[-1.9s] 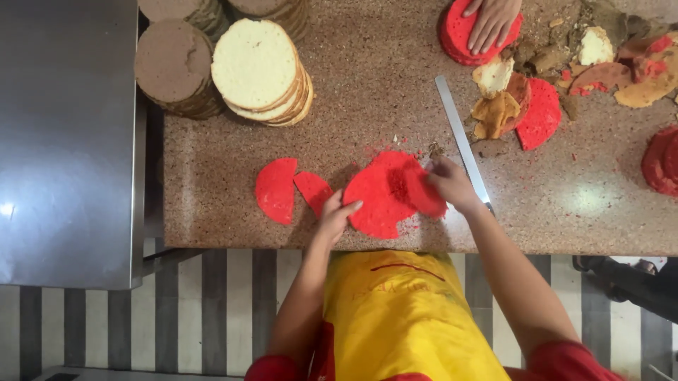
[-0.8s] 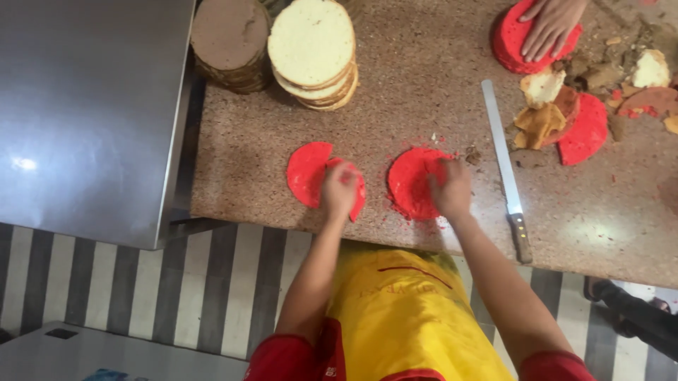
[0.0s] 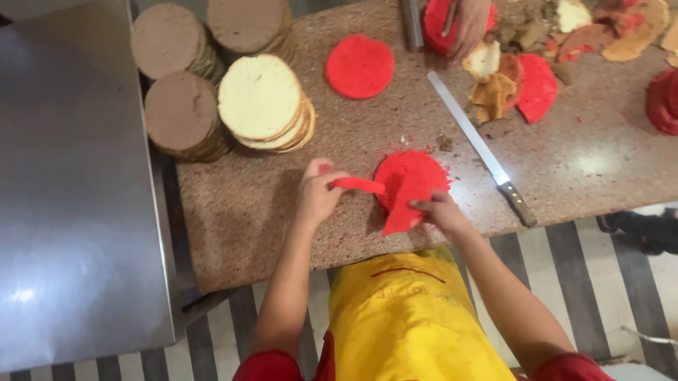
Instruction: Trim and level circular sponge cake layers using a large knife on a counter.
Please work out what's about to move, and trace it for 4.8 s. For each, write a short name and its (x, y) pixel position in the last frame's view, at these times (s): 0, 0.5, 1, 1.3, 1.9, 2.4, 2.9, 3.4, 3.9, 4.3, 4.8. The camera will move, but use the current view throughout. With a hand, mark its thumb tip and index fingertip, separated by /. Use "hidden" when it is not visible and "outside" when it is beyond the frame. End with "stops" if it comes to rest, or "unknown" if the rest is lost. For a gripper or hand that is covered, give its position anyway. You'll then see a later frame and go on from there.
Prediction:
half-round red sponge piece: (357, 185) (401, 184) (405, 179) (398, 182) (393, 178) (394, 185) (399, 181) (402, 180) (402, 181) (405, 181) (405, 177)
narrow red sponge segment: (407, 206) (443, 206) (446, 197) (445, 202) (434, 193) (434, 186) (421, 201) (423, 200) (421, 201) (422, 201) (424, 197)
left hand: (341, 186)/(343, 175) (375, 183)/(381, 169) (403, 176)/(405, 161) (377, 177)/(392, 169) (381, 171)/(382, 154) (383, 173)/(385, 153) (387, 171)/(386, 154) (396, 169)/(394, 152) (401, 169)/(394, 148) (410, 175)/(408, 161) (406, 158)/(403, 151)
right hand: (415, 202)/(412, 200) (451, 208)/(447, 204) (455, 199)/(451, 195) (455, 205)/(453, 200) (443, 196)/(439, 191) (432, 215)/(428, 201) (430, 207)/(442, 196) (434, 202)/(440, 199) (430, 198)/(429, 199) (431, 197)/(437, 192) (436, 194)/(441, 179)

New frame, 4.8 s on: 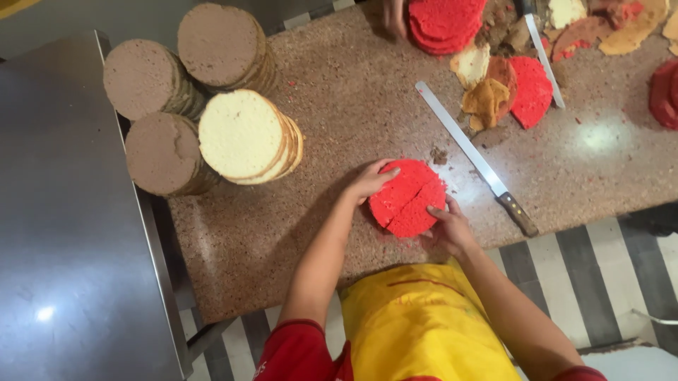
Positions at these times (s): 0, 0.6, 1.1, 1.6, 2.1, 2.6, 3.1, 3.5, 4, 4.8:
long serrated knife with wooden handle: (477, 159) (477, 159) (477, 159) (471, 150) (464, 201) (485, 193) (539, 191) (512, 165) (524, 192) (496, 182)
stack of red sponge layers: (407, 198) (349, 118) (336, 113) stops
half-round red sponge piece: (398, 189) (338, 124) (323, 108) hidden hidden hidden hidden hidden hidden hidden
narrow red sponge segment: (418, 210) (371, 119) (355, 106) hidden hidden hidden hidden hidden hidden hidden
small round red sponge cake: outside outside outside outside outside outside (673, 109) (482, 181) (492, 169) (492, 169)
left hand: (398, 171)/(395, 162) (326, 126)/(315, 122) (316, 148)/(306, 139) (292, 210)/(292, 205) (440, 154)/(440, 147) outside/(638, 76) (642, 114)/(617, 90) (461, 171)/(440, 153) (504, 175)/(492, 141) (501, 166)/(484, 137)
right hand: (431, 206)/(435, 189) (373, 109)/(386, 100) (394, 124)/(400, 110) (489, 207)/(496, 193) (488, 208)/(485, 201) (549, 236)/(538, 226) (584, 218)/(584, 199) (564, 195)/(555, 183) (575, 230)/(564, 224) (537, 213)/(531, 218)

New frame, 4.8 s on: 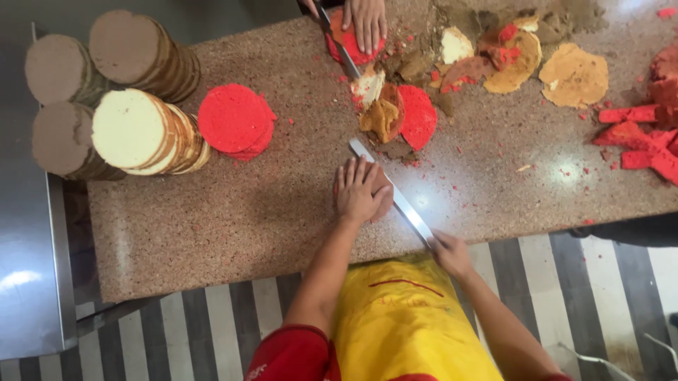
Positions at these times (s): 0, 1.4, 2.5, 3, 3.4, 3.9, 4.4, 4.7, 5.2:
long serrated knife with wooden handle: (400, 203) (372, 214) (415, 224) (379, 211) (385, 221) (359, 246) (412, 204) (384, 197) (369, 193)
thin round red sponge slice: hidden hidden hidden hidden hidden (362, 193) (292, 179) stops
left hand: (388, 187)/(374, 160) (380, 186)/(366, 160) (380, 188)/(373, 166) (374, 177)/(359, 158) (371, 186)/(362, 163) (353, 196)/(342, 183) (385, 193)/(379, 165) (377, 183)/(366, 162) (375, 183)/(361, 160)
right hand: (427, 234)/(426, 239) (404, 243)/(403, 244) (441, 262)/(440, 257) (405, 242)/(405, 245) (416, 252)/(413, 245) (399, 264)/(396, 257) (448, 242)/(447, 236) (415, 230)/(416, 232) (395, 222)/(393, 226)

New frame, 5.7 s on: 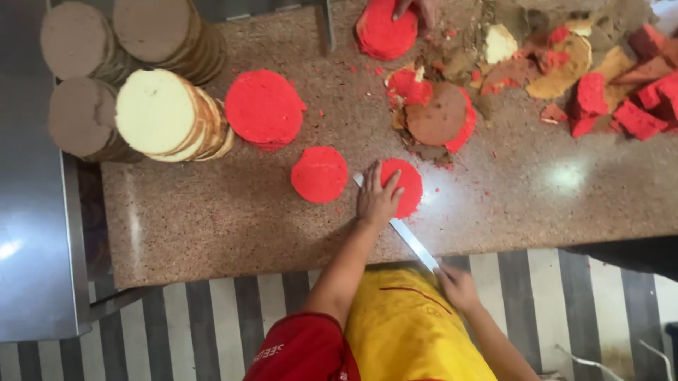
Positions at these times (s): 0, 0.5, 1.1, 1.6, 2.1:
long serrated knife with wooden handle: (405, 233) (425, 256) (457, 232) (450, 247) (457, 243)
small round red sponge cake: (394, 188) (394, 188) (395, 191) (395, 199) (398, 204)
thin round red sponge slice: (319, 175) (324, 178) (395, 188) (395, 197) (397, 202)
left hand: (402, 187)/(398, 167) (325, 173)/(298, 146) (412, 213)/(407, 187) (388, 192)/(375, 176) (392, 197)/(387, 176)
right hand: (436, 271)/(434, 266) (459, 293)/(459, 287) (477, 281)/(479, 273) (489, 290)/(478, 278) (488, 293)/(480, 279)

